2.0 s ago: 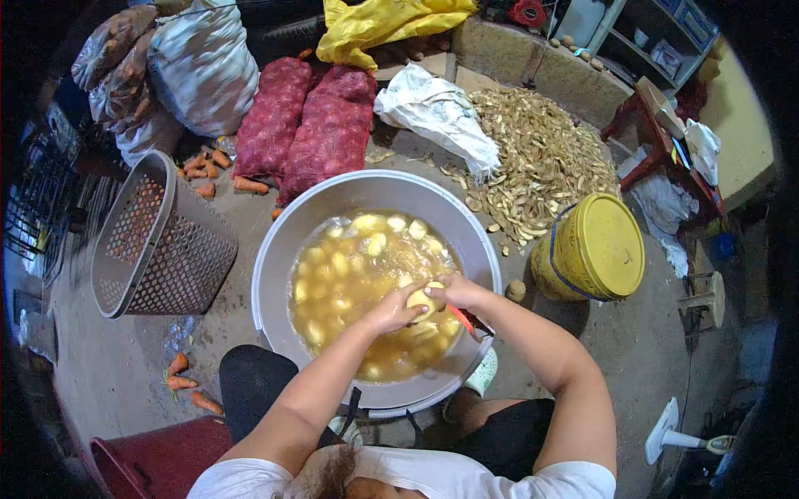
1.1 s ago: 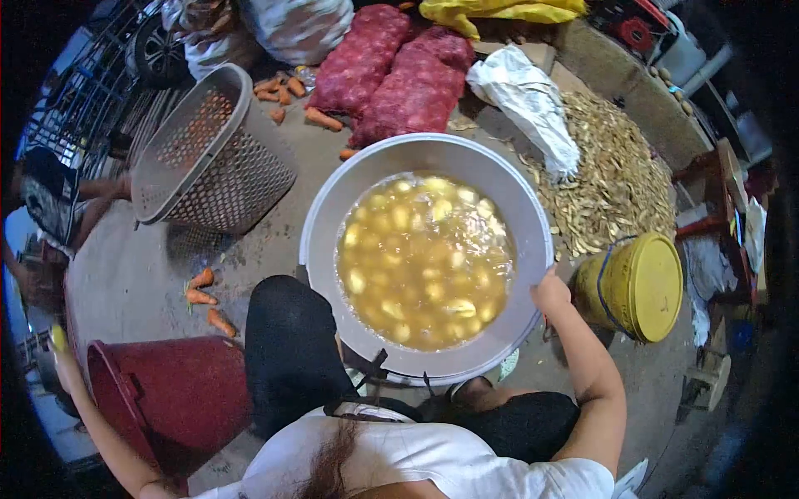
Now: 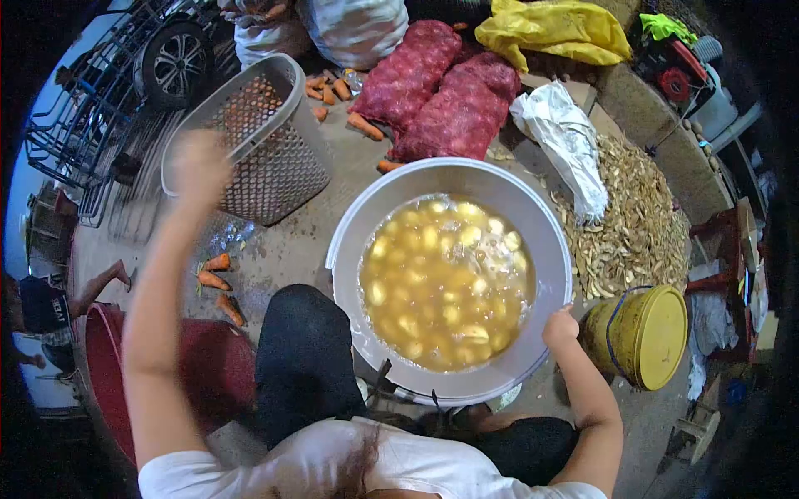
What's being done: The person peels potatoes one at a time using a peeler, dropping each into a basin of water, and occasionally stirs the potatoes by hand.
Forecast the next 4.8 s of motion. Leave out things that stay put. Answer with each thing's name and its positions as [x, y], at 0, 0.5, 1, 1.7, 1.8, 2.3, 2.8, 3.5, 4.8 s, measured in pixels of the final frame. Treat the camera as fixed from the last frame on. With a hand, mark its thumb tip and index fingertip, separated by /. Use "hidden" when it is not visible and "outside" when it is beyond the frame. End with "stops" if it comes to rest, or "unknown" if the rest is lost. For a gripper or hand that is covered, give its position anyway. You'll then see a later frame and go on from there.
red-handled vegetable peeler: [566, 309] [565, 311] [538, 310] [478, 306] [442, 309] [414, 295] [412, 311] [431, 290] [481, 241]
large peeled potato: hidden hidden hidden [413, 256] [401, 241] [393, 235] [394, 250] [419, 236] [431, 254]
left hand: [220, 156]/[218, 140] [387, 309]/[389, 293] [383, 323]/[391, 306] [409, 248]/[418, 243] [389, 227]/[409, 232] [390, 227]/[392, 222] [392, 218]/[392, 223] [399, 215]/[412, 220] [436, 276]/[439, 239]
right hand: [552, 329]/[569, 304] [553, 331]/[558, 320] [552, 324]/[561, 309] [443, 271]/[452, 249] [405, 266]/[424, 235] [405, 238]/[417, 226] [385, 264]/[400, 234] [416, 231]/[435, 220] [508, 213]/[503, 225]

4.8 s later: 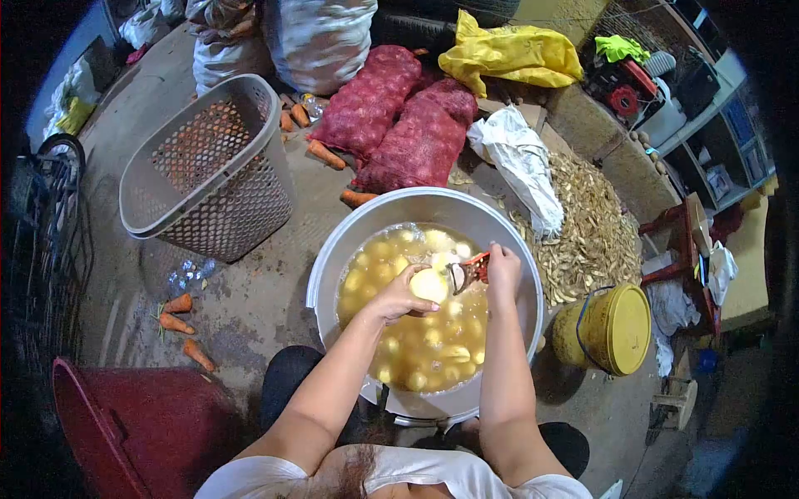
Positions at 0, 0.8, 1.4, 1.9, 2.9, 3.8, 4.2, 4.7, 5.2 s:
red-handled vegetable peeler: [469, 269] [481, 284] [476, 286] [448, 286] [482, 301] [466, 288] [486, 279] [487, 299] [460, 306]
large peeled potato: [428, 287] [430, 300] [426, 289] [431, 301] [423, 288] [434, 295] [436, 295] [419, 277] [407, 277]
left hand: [439, 309]/[432, 272] [434, 329]/[438, 288] [414, 269]/[433, 273] [423, 276]/[432, 283] [407, 262]/[430, 272] [441, 322]/[440, 282] [438, 312]/[441, 284] [400, 257]/[425, 263] [391, 257]/[416, 261]
right hand: [494, 242]/[488, 253] [498, 257]/[499, 264] [495, 251]/[494, 262] [470, 239]/[473, 249] [490, 270]/[488, 271] [484, 245]/[486, 255] [510, 247]/[509, 258] [496, 271]/[491, 277] [457, 266]/[463, 276]

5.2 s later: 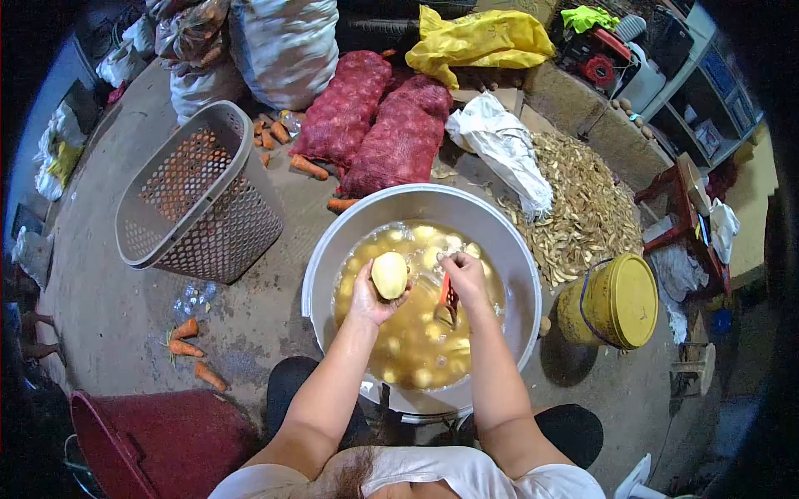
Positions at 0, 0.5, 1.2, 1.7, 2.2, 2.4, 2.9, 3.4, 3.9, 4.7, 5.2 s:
red-handled vegetable peeler: [447, 297] [418, 276] [443, 278] [460, 266] [422, 288] [436, 276] [459, 315] [459, 279] [468, 262] [522, 312] [519, 314]
large peeled potato: [390, 274] [413, 298] [414, 294] [414, 294] [415, 299] [419, 292] [412, 283] [410, 282] [413, 290] [397, 299] [389, 303]
left hand: [371, 257]/[396, 258] [399, 269]/[419, 279] [402, 269]/[421, 280] [402, 273]/[420, 284] [400, 274]/[420, 282] [406, 272]/[421, 281] [395, 262]/[419, 267] [394, 257]/[414, 264] [406, 265]/[419, 271] [381, 341]/[378, 324] [389, 317]/[394, 300]
right hand: [439, 258]/[447, 267] [430, 235]/[439, 240] [460, 235]/[465, 242] [476, 232]/[481, 239] [438, 246]/[445, 254] [454, 236]/[460, 245] [439, 281]/[434, 279] [469, 241]/[473, 240] [488, 231]/[494, 234] [540, 294]/[547, 299] [540, 294]/[547, 299]

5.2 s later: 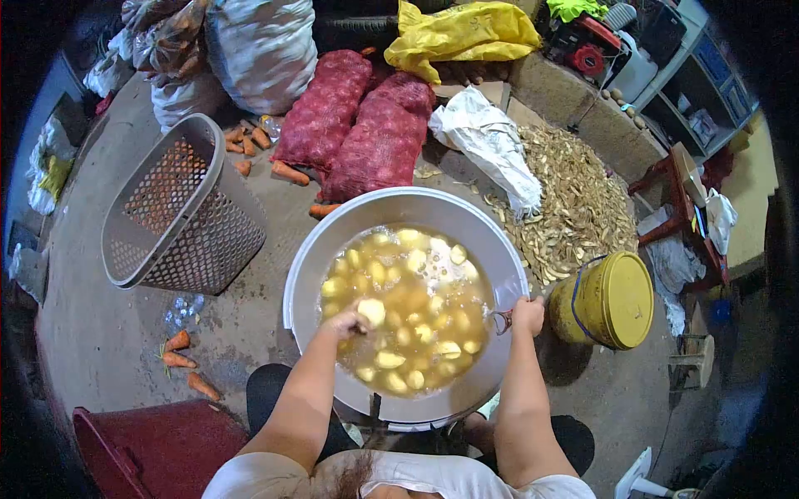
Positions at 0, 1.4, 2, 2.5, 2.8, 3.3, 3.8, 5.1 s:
red-handled vegetable peeler: [506, 319] [502, 326] [502, 328] [505, 329] [503, 328] [622, 292] [617, 305] [617, 305]
left hand: [371, 327]/[376, 309] [129, 475]/[130, 482] [61, 295]/[55, 283] [357, 281]/[349, 267] [401, 303]/[386, 282] [368, 332]/[369, 320] [368, 322]/[364, 318] [361, 291]/[363, 289]
right hand: [528, 298]/[535, 303] [520, 301]/[528, 303] [518, 302]/[532, 302] [521, 301]/[533, 302] [520, 299]/[531, 300] [646, 275]/[640, 294] [563, 227]/[570, 220] [388, 278]/[383, 285]

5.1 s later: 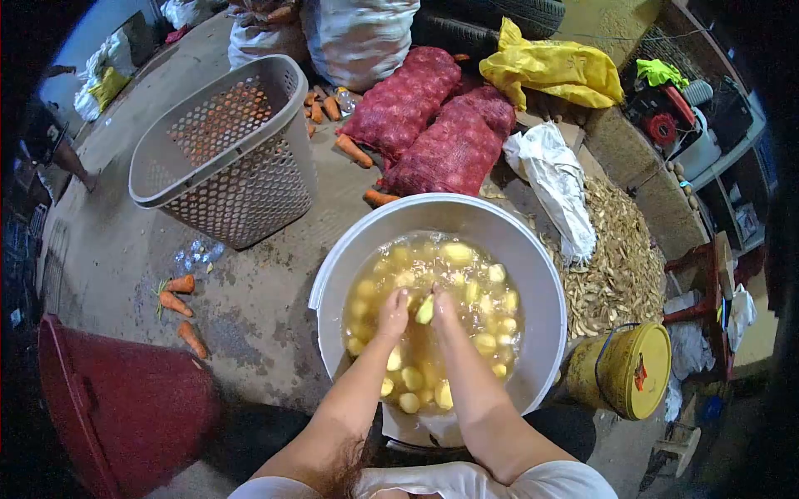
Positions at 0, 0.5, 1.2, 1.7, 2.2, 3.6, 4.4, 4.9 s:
red-handled vegetable peeler: [640, 373] [640, 373] [640, 373] [640, 373] [654, 356] [507, 291] stops
peeled potato with a green patch: [424, 309] [399, 320] [387, 315] [392, 311] [422, 298] [471, 302] [482, 308] [481, 307]
left hand: [404, 292]/[406, 291] [407, 319]/[401, 304] [383, 297]/[388, 301] [393, 294]/[393, 298] [423, 299]/[421, 288] [463, 284]/[472, 288] [473, 289]/[483, 292] [471, 291]/[481, 295]
right hand: [433, 287]/[424, 293] [451, 291]/[441, 296] [470, 279]/[475, 283] [662, 327]/[661, 327] [649, 361]/[653, 357] [509, 269]/[519, 276] stops

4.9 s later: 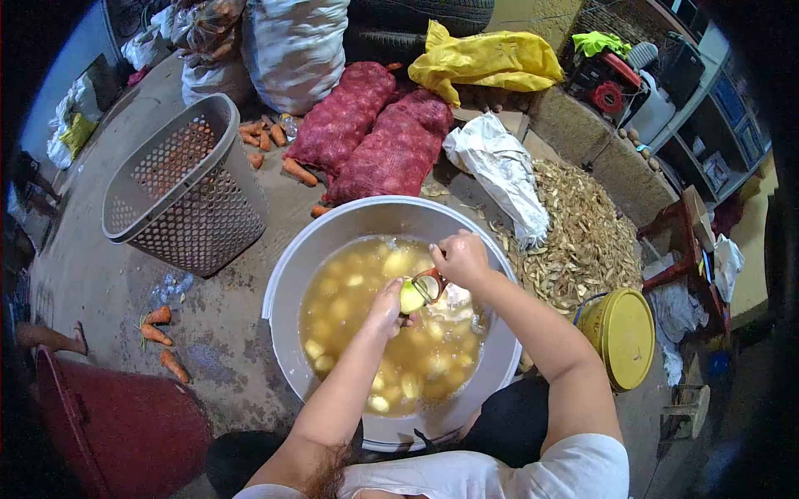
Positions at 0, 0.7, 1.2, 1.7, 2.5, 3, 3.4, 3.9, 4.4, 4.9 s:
red-handled vegetable peeler: [432, 281] [437, 262] [430, 255] [416, 287] [451, 263] [443, 257] [409, 288] [428, 275] [470, 247] [445, 266]
peeled potato with a green patch: [412, 296] [408, 296] [399, 294] [404, 296] [401, 293] [389, 287] [398, 292] [394, 290] [384, 276] [390, 278]
left hand: [399, 281]/[411, 284] [394, 281]/[409, 285] [386, 279]/[403, 284] [391, 278]/[402, 281] [391, 279]/[405, 281] [378, 271]/[393, 273] [380, 272]/[396, 274] [381, 270]/[399, 276] [387, 277]/[383, 257] [405, 294]/[385, 262]
right hand: [435, 251]/[445, 258] [439, 248]/[442, 257] [443, 265]/[443, 254] [438, 277]/[427, 268] [459, 265]/[449, 254] [458, 264]/[454, 249] [429, 276]/[423, 270] [445, 267]/[442, 261] [484, 253]/[485, 240] [445, 273]/[441, 265]

